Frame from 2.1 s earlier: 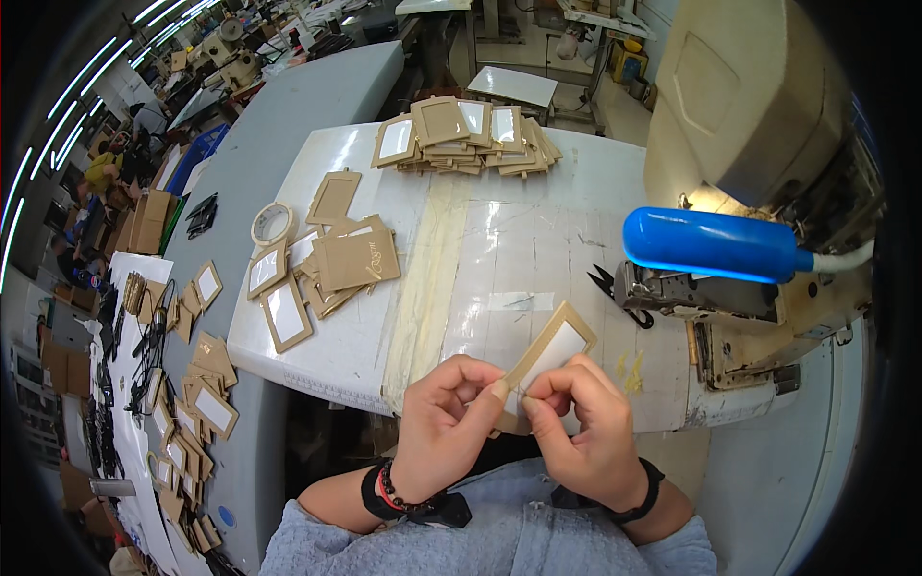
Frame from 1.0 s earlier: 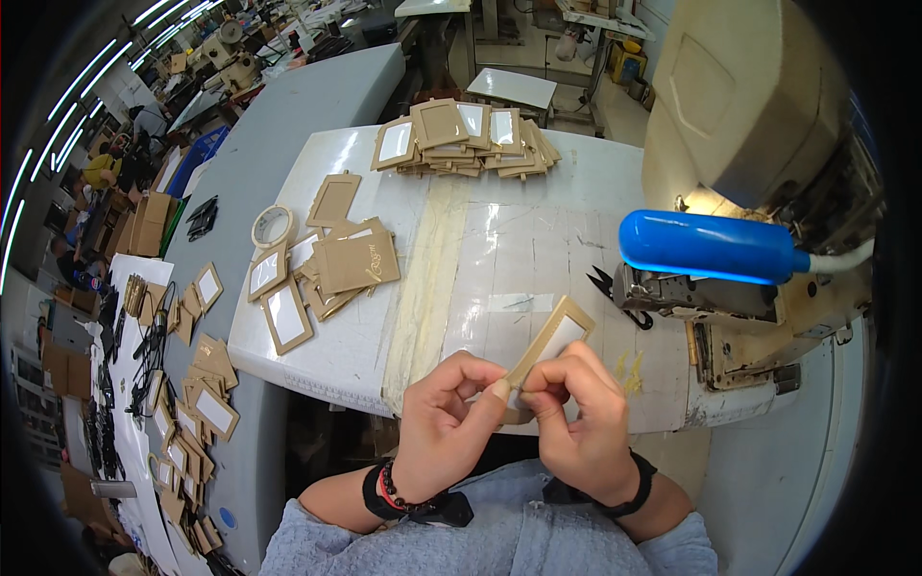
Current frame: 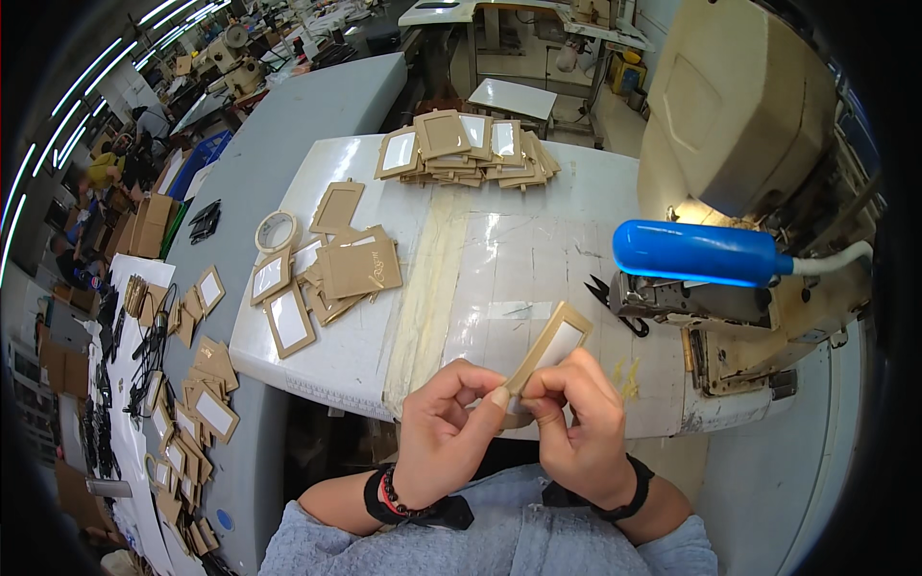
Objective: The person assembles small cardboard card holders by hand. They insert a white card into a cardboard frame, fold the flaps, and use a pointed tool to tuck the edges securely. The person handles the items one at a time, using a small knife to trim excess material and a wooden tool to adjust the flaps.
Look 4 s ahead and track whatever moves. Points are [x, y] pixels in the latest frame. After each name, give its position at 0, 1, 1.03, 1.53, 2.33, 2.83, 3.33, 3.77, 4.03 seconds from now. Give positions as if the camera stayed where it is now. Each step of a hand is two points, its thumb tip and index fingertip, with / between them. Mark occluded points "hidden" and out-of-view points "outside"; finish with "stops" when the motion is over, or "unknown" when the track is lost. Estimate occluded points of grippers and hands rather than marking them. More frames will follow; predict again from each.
tan card holder with white window: [545, 360] [535, 356] [535, 355] [533, 347] [531, 349] [531, 346] [532, 383] [522, 432] [523, 434]
left hand: [504, 393]/[510, 387] [502, 388]/[504, 383] [501, 387]/[504, 382] [497, 383]/[499, 372] [496, 375]/[498, 368] [500, 378]/[499, 371] [502, 380]/[498, 353] [511, 389]/[505, 370] [506, 400]/[519, 403]
right hand: [534, 391]/[535, 392] [528, 383]/[529, 384] [527, 382]/[528, 382] [520, 377]/[523, 373] [524, 375]/[529, 372] [523, 369]/[525, 368] [538, 364]/[549, 343] [534, 392]/[533, 389] [546, 396]/[549, 394]

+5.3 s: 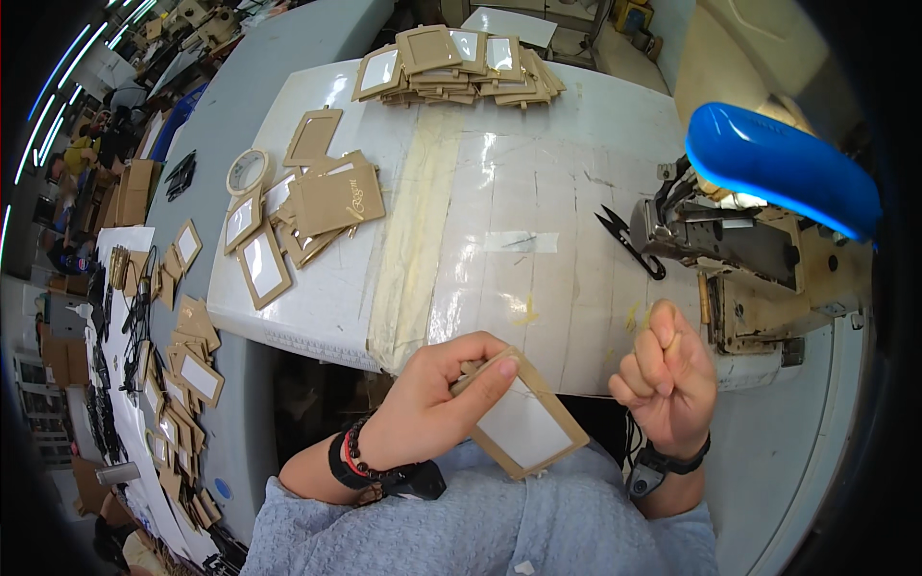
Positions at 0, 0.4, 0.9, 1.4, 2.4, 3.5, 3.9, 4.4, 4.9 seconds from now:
tan card holder with white window: [520, 415] [512, 411] [507, 400] [512, 373] [506, 427] [507, 423] [507, 414] [507, 425] [502, 430]
left hand: [512, 368]/[516, 377] [500, 362]/[507, 373] [516, 384]/[504, 368] [509, 339]/[499, 332] [508, 400]/[509, 384] [512, 401]/[510, 381] [510, 398]/[520, 367] [512, 402]/[522, 372] [513, 404]/[523, 377]
right hand: [683, 334]/[667, 341] [666, 378]/[650, 384] [622, 418]/[614, 421] [588, 410]/[586, 411] [572, 421]/[559, 399] [567, 430]/[554, 404] [562, 399]/[553, 391] [545, 404]/[545, 396] [541, 409]/[542, 388]

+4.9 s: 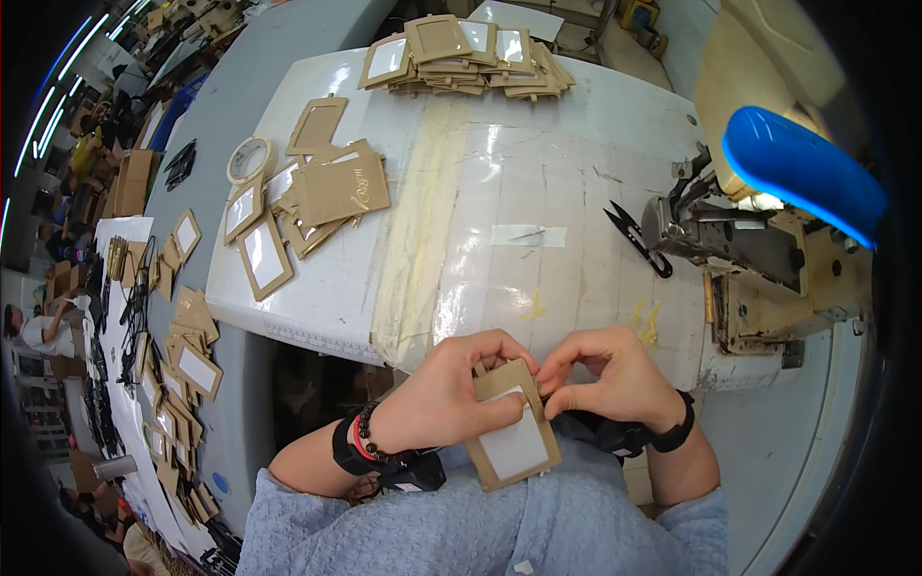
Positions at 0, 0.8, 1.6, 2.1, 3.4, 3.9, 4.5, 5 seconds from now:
tan card holder with white window: [509, 426] [515, 409] [512, 423] [534, 377] [531, 375] [525, 349] [526, 344] [528, 341]
left hand: [520, 400]/[531, 372] [516, 382]/[523, 353] [522, 366]/[537, 359] [515, 348]/[527, 319] [492, 357]/[491, 323] [496, 359]/[482, 335] [499, 366]/[489, 346] [495, 363]/[478, 341]
right hand: [548, 405]/[550, 384] [546, 402]/[552, 388] [518, 431]/[505, 414] [502, 476]/[497, 466] [607, 393]/[614, 396] [559, 342]/[562, 293] [534, 351]/[555, 301] [540, 344]/[567, 287]

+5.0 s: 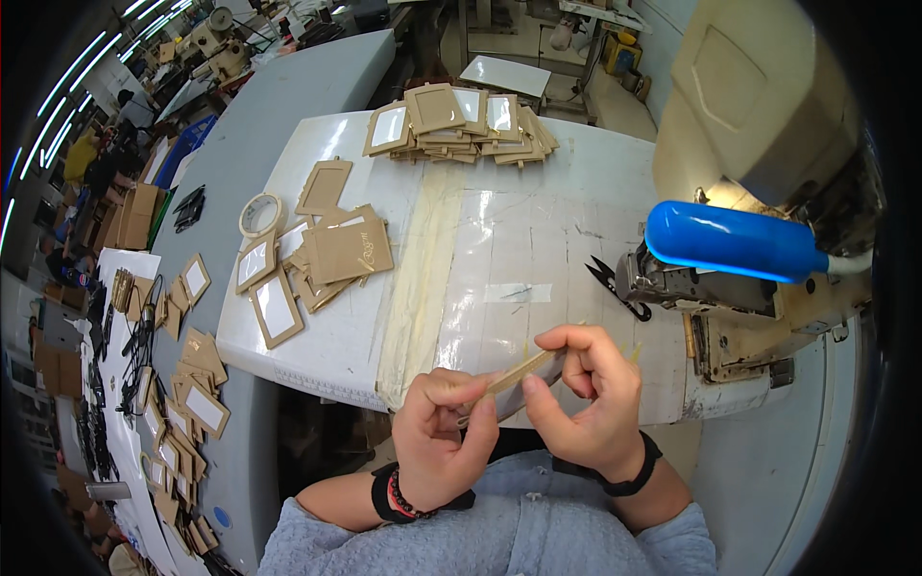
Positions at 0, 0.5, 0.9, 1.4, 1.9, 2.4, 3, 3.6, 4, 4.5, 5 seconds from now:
tan card holder with white window: [516, 384] [526, 358] [528, 359] [521, 349] [529, 345] [533, 348] [528, 347] [486, 337] [517, 333] [540, 329] [525, 350]
left hand: [488, 404]/[474, 385] [475, 384]/[459, 368] [496, 371]/[495, 354] [484, 361]/[490, 341] [482, 369]/[495, 347] [480, 369]/[492, 346] [477, 361]/[480, 334] [438, 352]/[436, 330] [478, 357]/[466, 332] [509, 375]/[486, 346] [487, 362]/[472, 334]
right hand: [526, 387]/[548, 338] [512, 379]/[537, 362] [509, 387]/[518, 389] [528, 374]/[539, 346] [518, 377]/[546, 335] [524, 382]/[553, 336] [597, 343]/[585, 315] [590, 323]/[591, 318] [533, 365]/[538, 355] [531, 368]/[539, 358] [552, 369]/[556, 354]

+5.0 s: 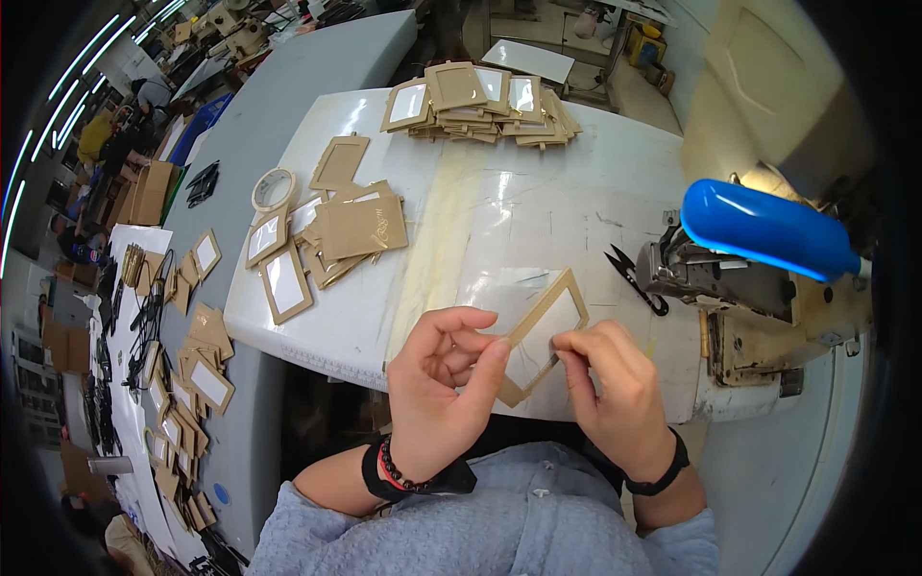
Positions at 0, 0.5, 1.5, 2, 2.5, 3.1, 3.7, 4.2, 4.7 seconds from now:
tan card holder with white window: [539, 337] [539, 340] [534, 437] [537, 430] [535, 403] [525, 419] [520, 422] [524, 429] [513, 424]
left hand: [498, 348]/[485, 317] [502, 354]/[487, 321] [525, 400]/[524, 366] [518, 392]/[515, 358] [531, 388]/[519, 354] [532, 398]/[519, 382] [533, 404]/[520, 388] [532, 404]/[522, 389] [516, 394]/[508, 388]
right hand: [565, 359]/[570, 343] [544, 356]/[560, 355] [575, 419]/[566, 425] [578, 393]/[573, 370] [557, 394]/[561, 386] [561, 399]/[561, 385] [547, 407]/[557, 400] [557, 400]/[566, 393] [613, 314]/[618, 307]

